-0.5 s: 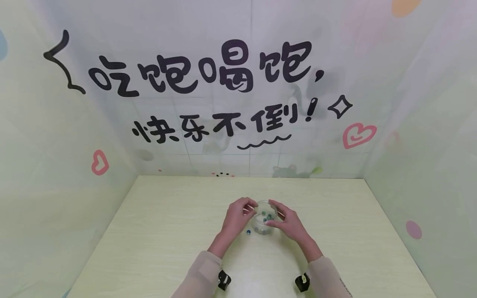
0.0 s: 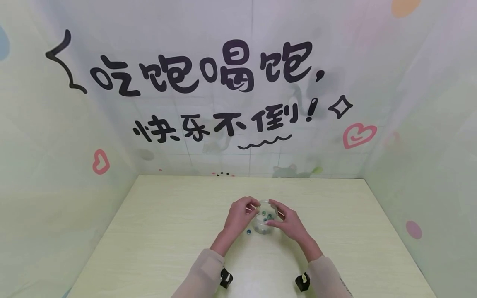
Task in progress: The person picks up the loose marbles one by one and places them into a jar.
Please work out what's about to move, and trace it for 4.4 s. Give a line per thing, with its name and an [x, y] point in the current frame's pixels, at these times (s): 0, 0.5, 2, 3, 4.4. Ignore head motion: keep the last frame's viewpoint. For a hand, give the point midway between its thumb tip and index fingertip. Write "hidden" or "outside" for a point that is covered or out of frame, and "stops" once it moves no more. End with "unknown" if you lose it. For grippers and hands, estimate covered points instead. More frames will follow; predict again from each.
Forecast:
left hand: [253, 208] [254, 208] [252, 210] [242, 215] [244, 230]

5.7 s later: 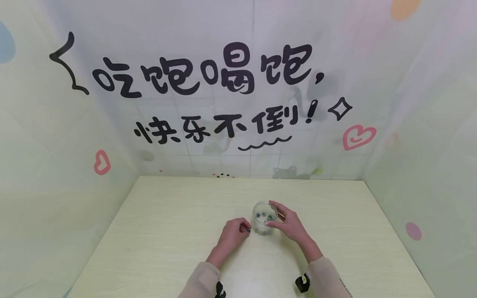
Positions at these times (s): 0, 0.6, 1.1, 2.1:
blue glass marble: [248, 230] [247, 225] [246, 220] [251, 212]
left hand: [243, 231] [241, 226] [242, 219] [246, 212]

